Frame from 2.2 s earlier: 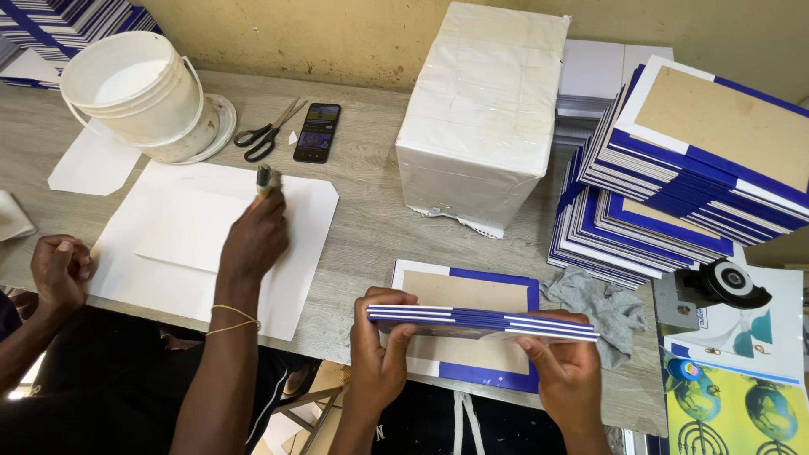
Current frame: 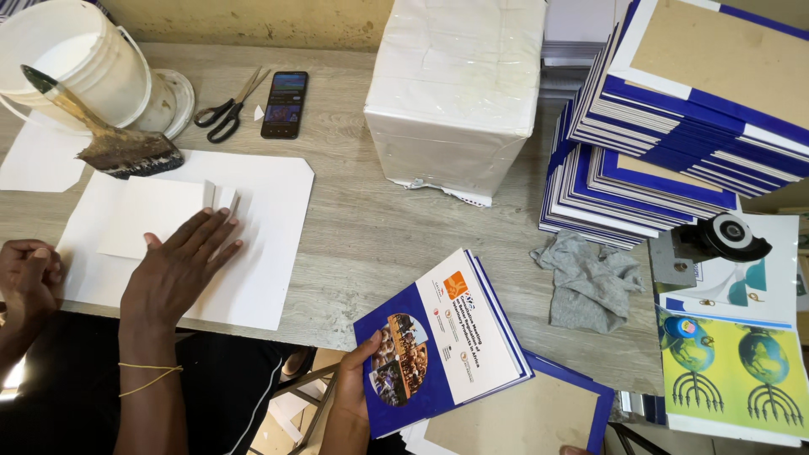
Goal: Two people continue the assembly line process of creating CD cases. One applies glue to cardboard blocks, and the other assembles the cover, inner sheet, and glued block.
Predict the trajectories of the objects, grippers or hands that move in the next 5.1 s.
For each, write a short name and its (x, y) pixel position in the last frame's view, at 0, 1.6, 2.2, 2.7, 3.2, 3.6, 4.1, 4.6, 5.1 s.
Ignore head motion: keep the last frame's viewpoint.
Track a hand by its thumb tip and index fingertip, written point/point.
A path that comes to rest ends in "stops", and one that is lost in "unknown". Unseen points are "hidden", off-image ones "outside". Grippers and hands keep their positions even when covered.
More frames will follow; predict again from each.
stack of blue and white cover boards: (518, 415) (508, 410) (484, 321) (472, 358) (464, 339) stops
blue and white cover board: hidden (513, 440) (492, 400) (473, 362) (465, 338) stops
white glued paper sheet: (152, 217) (152, 217) (152, 217) (152, 217) (152, 217) (357, 206) (358, 205) (391, 259) (464, 440)
left hand: (383, 341)/(404, 333) (152, 259)/(157, 230) (433, 402)/(385, 277) (420, 341)/(405, 294) (415, 310)/(403, 285) (375, 213)/(377, 195) (384, 204)/(388, 197) (372, 251)/(378, 254) (445, 416)/(443, 414)
right hand: (410, 385)/(412, 359) outside/(411, 366) (527, 372)/(551, 271) (543, 363)/(532, 320) (529, 330)/(529, 304) (571, 329)/(561, 316) (588, 335)/(573, 328) (550, 366)/(559, 339) (493, 431)/(488, 422)

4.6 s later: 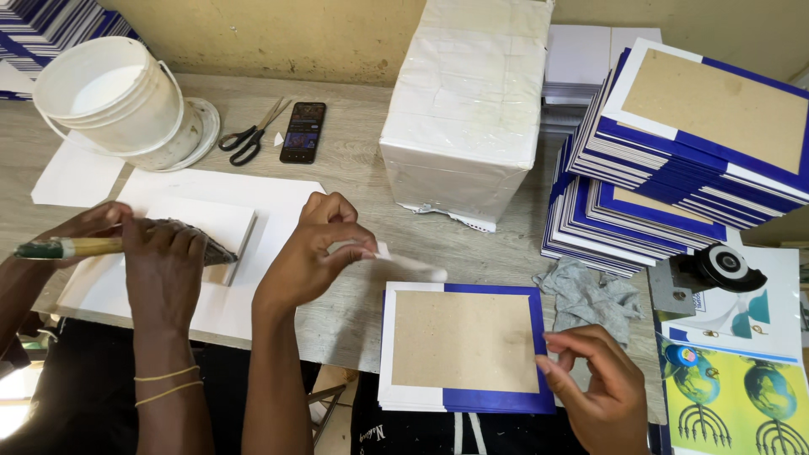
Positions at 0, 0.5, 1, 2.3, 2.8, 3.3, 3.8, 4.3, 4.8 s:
blue and white cover board: (465, 345) (465, 345) (465, 345) (477, 364) (480, 377) (480, 396) (480, 403) (484, 407) (487, 408)
white glued paper sheet: (394, 263) (460, 409) (466, 357) (477, 373) (480, 383) (484, 398) (485, 405) (489, 410) (491, 410)
left hand: (376, 257)/(382, 260) (442, 406)/(441, 404) (389, 318)/(384, 327) (389, 330)/(385, 295) (388, 339)/(392, 323) (376, 347)/(385, 333) (375, 360)/(376, 343) (382, 366)/(382, 351) (387, 366)/(389, 354)
right hand: (541, 368)/(549, 343) (486, 423)/(482, 413) (536, 320)/(547, 331) (567, 336)/(563, 344) (576, 339)/(572, 354) (585, 358)/(595, 385) (589, 360)/(580, 373) (595, 356)/(588, 385) (594, 356)/(587, 378)

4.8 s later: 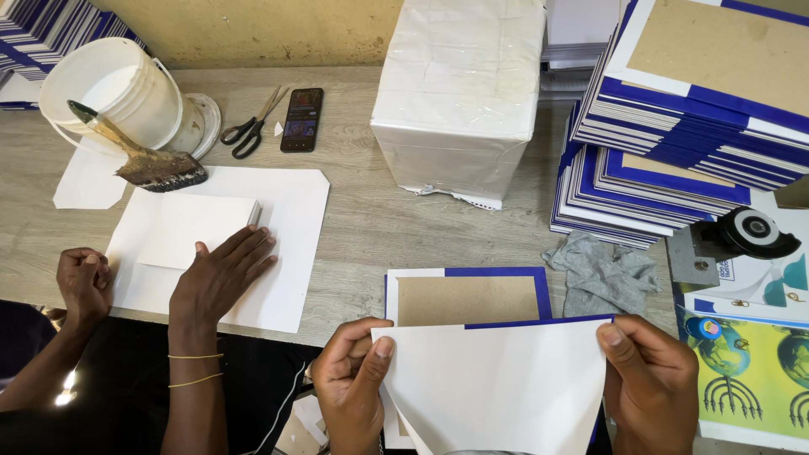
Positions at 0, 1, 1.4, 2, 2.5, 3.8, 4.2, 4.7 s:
blue and white cover board: (490, 385) (494, 385) (496, 387) (505, 379) (458, 320) (477, 321) (496, 317) (497, 326)
white glued paper sheet: (490, 388) (497, 385) (499, 387) (508, 378) (458, 319) (477, 321) (499, 317) (501, 327)
grey rag: (602, 276) (602, 276) (602, 276) (602, 276) (602, 276) (611, 264) (436, 333) (435, 252)
left hand: (388, 347)/(391, 335) (381, 347)/(390, 335) (382, 353)/(389, 340) (395, 348)/(406, 332) (370, 325)/(376, 299) (493, 405)/(464, 341) (540, 379)/(522, 320) (554, 392)/(524, 326)
right hand: (605, 330)/(598, 353) (608, 329)/(602, 352) (610, 329)/(605, 356) (618, 324)/(608, 346) (554, 346)/(548, 369) (613, 263)/(617, 260) (432, 366)/(418, 365) (409, 288)/(419, 293)

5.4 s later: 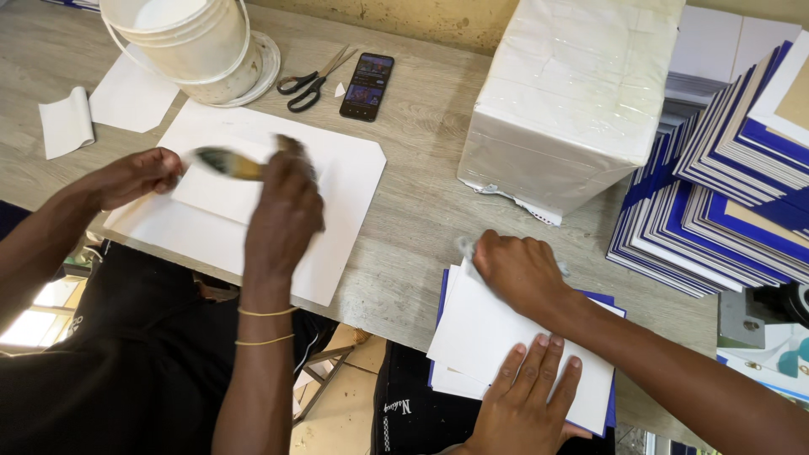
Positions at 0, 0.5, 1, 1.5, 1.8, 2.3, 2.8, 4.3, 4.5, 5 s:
blue and white cover board: (527, 341) (514, 340) (522, 339) (523, 346) (524, 346) (524, 341) (520, 339) (583, 104) stops
white glued paper sheet: (525, 341) (513, 340) (520, 339) (523, 346) (523, 346) (522, 341) (518, 338) (582, 104) stops
grey rag: (508, 259) (603, 395) (585, 349) (603, 362) (686, 364) (668, 332) stops
left hand: (600, 445)/(577, 366) (594, 445)/(557, 364) (409, 295)/(460, 284) (396, 298)/(444, 288) (355, 310)/(387, 297) (441, 341)/(409, 375) (428, 355)/(399, 386) (451, 359)/(441, 295) (462, 360)/(445, 292) (460, 388)/(441, 302)
right hand: (486, 255)/(501, 269) (606, 391)/(616, 413) (578, 357)/(569, 365) (572, 385)/(592, 421) (668, 339)/(690, 369) (641, 357)/(635, 355) (614, 400)/(632, 355) (622, 394)/(607, 335) (615, 395)/(609, 336) (638, 420)/(612, 339)

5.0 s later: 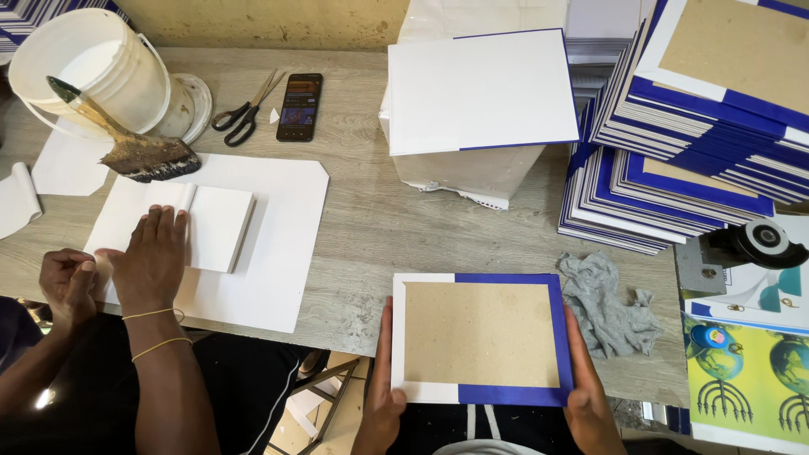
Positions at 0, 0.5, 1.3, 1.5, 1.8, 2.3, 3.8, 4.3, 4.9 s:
white glued paper sheet: (158, 215) (158, 215) (158, 215) (158, 215) (158, 215) (366, 233) hidden hidden (490, 349)
left hand: (396, 400)/(387, 313) (450, 414)/(386, 322) (443, 420)/(387, 319) (439, 415)/(388, 321) (369, 368)/(381, 318) (322, 240)/(325, 237) outside/(462, 439) (398, 442)/(398, 439) (397, 303)/(388, 292)
right hand: (584, 397)/(567, 315) (533, 409)/(571, 329) (591, 416)/(572, 328) (594, 378)/(568, 310) (592, 352)/(569, 300) (624, 337)/(594, 315) (472, 443)/outside outside (550, 307)/(561, 300)

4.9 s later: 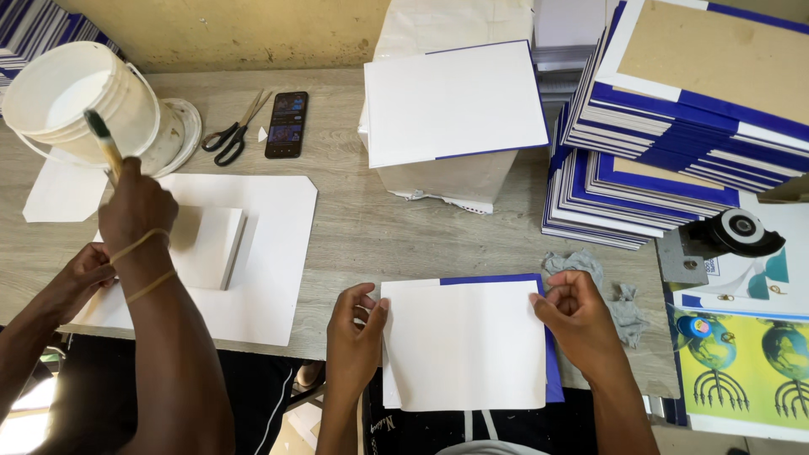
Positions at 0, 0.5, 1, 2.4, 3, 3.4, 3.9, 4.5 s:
blue and white cover board: (474, 340) (468, 343) (471, 352) (482, 383) (481, 392) (480, 394) (482, 393) (489, 353)
white glued paper sheet: (463, 345) (462, 348) (469, 365) (480, 392) (480, 400) (479, 401) (477, 402) (483, 359)
left hand: (386, 310)/(379, 300) (416, 330)/(371, 292) (384, 331)/(374, 295) (372, 351)/(383, 345) (374, 368)/(375, 352) (374, 374)/(374, 355) (342, 392)/(406, 354) (396, 365)/(400, 396)
right hand: (536, 307)/(547, 299) (530, 329)/(551, 289) (560, 318)/(554, 316) (589, 330)/(587, 363) (596, 343)/(595, 378) (593, 338)/(596, 382) (592, 329)/(591, 363) (588, 316)/(585, 330)

